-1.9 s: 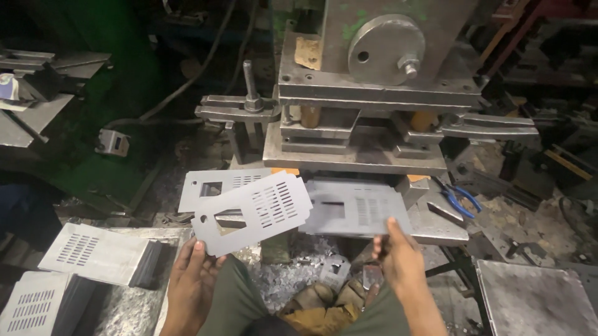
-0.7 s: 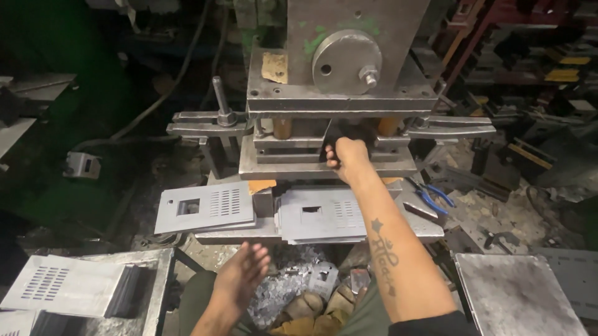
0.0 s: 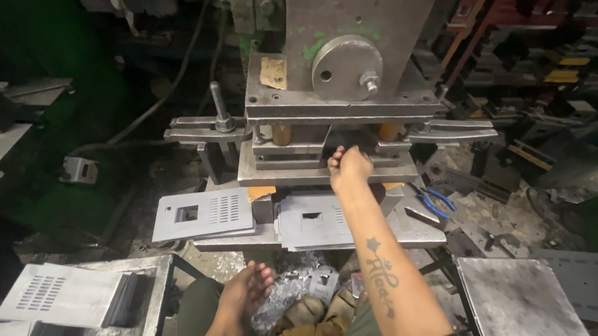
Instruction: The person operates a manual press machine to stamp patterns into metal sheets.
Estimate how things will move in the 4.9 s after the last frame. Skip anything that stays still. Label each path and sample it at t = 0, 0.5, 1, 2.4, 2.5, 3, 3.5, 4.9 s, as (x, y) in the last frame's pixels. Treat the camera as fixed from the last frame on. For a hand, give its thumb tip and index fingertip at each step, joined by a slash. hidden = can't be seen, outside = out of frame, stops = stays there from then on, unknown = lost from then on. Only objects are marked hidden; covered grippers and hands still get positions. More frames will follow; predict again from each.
left hand: (249, 266)/(261, 269) (246, 278)/(256, 282) (238, 283)/(248, 287) (224, 287)/(234, 290) (221, 289)/(232, 291) (218, 289)/(230, 291) (224, 289)/(236, 291) (280, 237)/(275, 250)
right hand: (348, 150)/(348, 146) (347, 150)/(346, 144) (342, 151)/(342, 143) (346, 149)/(342, 142) (345, 148)/(342, 141) (348, 155)/(346, 156) (343, 152)/(341, 143) (335, 150)/(334, 145)

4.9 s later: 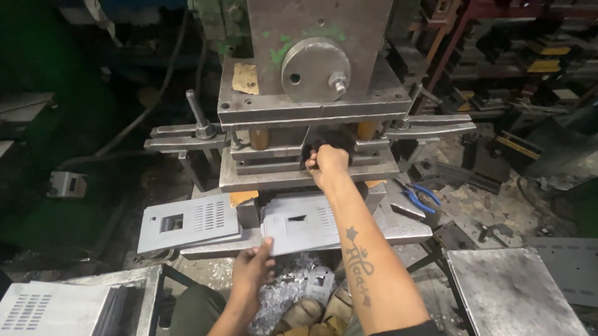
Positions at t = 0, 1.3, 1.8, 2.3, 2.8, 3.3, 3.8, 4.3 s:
slotted grey metal plate: (324, 142) (325, 143) (317, 218) (304, 220) stops
slotted grey metal plate: (189, 222) (256, 259) (189, 239) (296, 166) (314, 158) (328, 144) stops
left hand: (269, 242)/(264, 255) (200, 288)/(212, 286) (135, 286)/(148, 280) (263, 187)/(272, 188) (267, 185)/(276, 184) (235, 265)/(245, 261) (146, 272)/(151, 269) (154, 276)/(159, 271)
right hand: (319, 152)/(317, 147) (322, 150)/(318, 144) (337, 235)/(335, 236) (324, 203)/(315, 200) (317, 160)/(312, 162) (328, 153)/(322, 146) (323, 153)/(322, 146) (317, 154)/(313, 150)

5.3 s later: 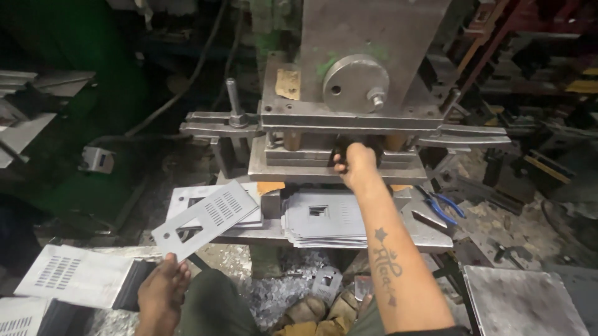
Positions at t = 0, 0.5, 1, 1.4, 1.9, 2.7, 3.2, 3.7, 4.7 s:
slotted grey metal plate: (353, 147) (342, 194) (332, 215) (332, 215) (332, 215) (332, 215) (332, 215) (332, 215) hidden
slotted grey metal plate: (206, 219) (209, 206) (204, 208) (185, 198) (143, 216) (357, 140) (362, 142) (357, 143) (344, 200)
slotted grey metal plate: hidden hidden hidden (220, 219) (211, 211) (211, 211) (211, 211) (211, 211) (185, 231)
left hand: (170, 257)/(179, 260) (187, 241)/(187, 240) (185, 238)/(187, 242) (169, 239)/(183, 245) (109, 268)/(122, 266) (279, 225)/(293, 221) (185, 278)/(192, 277) (179, 263)/(195, 260) (132, 269)/(147, 264)
right hand: (348, 149)/(342, 144) (359, 215)/(357, 217) (355, 238)/(351, 250) (352, 259)/(346, 270) (347, 266)/(340, 276) (348, 150)/(343, 146) (356, 151)/(352, 148) (350, 154)/(344, 151) (362, 222)/(359, 223)

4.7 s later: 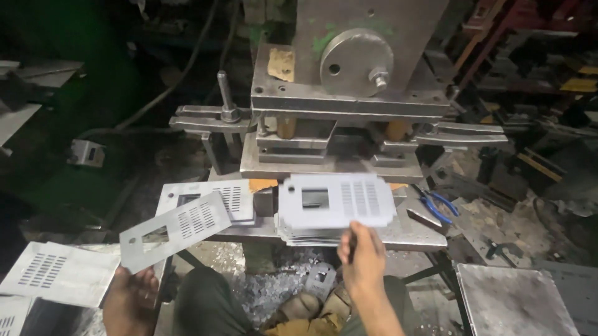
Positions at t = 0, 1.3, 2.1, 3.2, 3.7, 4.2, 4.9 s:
slotted grey metal plate: (336, 200) (322, 216) (322, 216) (322, 216) hidden hidden hidden
slotted grey metal plate: (176, 231) (345, 147) (349, 142) (350, 148) (331, 208) (322, 217) (322, 217)
slotted grey metal plate: (206, 196) (206, 196) (206, 196) (206, 196) (206, 196) (219, 225) (337, 185)
left hand: (120, 270)/(136, 265) (244, 257)/(257, 256) (207, 277)/(215, 275) (202, 285)/(210, 284) (141, 233)/(147, 239) (151, 245)/(156, 247) (275, 189)/(282, 192)
right hand: (355, 222)/(352, 223) (336, 154)/(328, 158) (340, 154)/(334, 151) (344, 153)/(339, 146) (348, 226)/(345, 228) (341, 235)/(334, 249) (329, 207)/(323, 209)

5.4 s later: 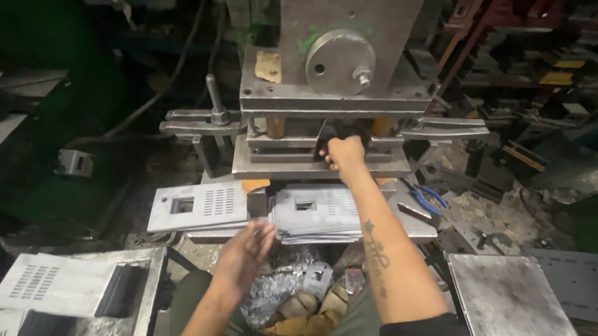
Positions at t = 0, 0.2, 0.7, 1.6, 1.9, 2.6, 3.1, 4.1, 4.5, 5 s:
slotted grey metal plate: (338, 136) (338, 136) (342, 137) (327, 185) (321, 209) hidden hidden hidden hidden hidden
stack of notched metal plates: (318, 221) (318, 221) (318, 221) (318, 221) (318, 221) (331, 228) (332, 248) (327, 246) (329, 284) (362, 182)
left hand: (249, 224)/(262, 224) (223, 253)/(233, 252) (216, 255)/(224, 255) (208, 267)/(217, 265) (266, 219)/(272, 217) (312, 210)/(297, 201) (303, 229)/(291, 223) (295, 228)/(282, 231) (332, 258)/(308, 248) (346, 197)/(329, 160)
right hand: (331, 144)/(325, 145) (337, 145)/(332, 140) (332, 148)/(328, 142) (343, 206)/(341, 207) (338, 229)/(334, 233) (335, 232)/(319, 239) (333, 240)/(330, 241) (328, 241)/(326, 245) (339, 284)/(334, 278) (352, 206)/(356, 190)

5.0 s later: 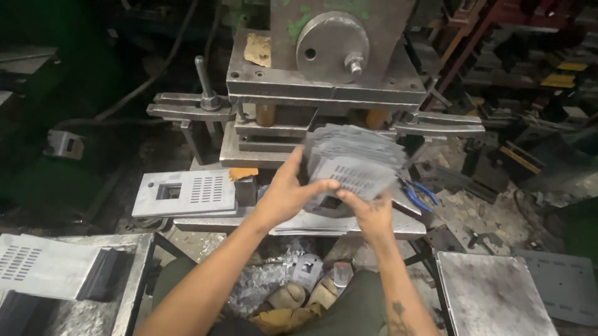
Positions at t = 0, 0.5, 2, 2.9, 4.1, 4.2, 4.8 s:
stack of notched metal plates: (350, 170) (339, 185) (346, 188) (345, 184) stops
left hand: (334, 185)/(320, 148) (329, 200)/(313, 156) (336, 202)/(320, 167) (348, 192)/(321, 138) (342, 186)/(334, 161) (342, 186)/(334, 163) (350, 193)/(319, 135)
right hand: (342, 196)/(347, 180) (336, 204)/(344, 186) (347, 200)/(352, 180) (355, 194)/(376, 145) (357, 192)/(368, 165) (356, 193)/(366, 169) (356, 196)/(377, 147)

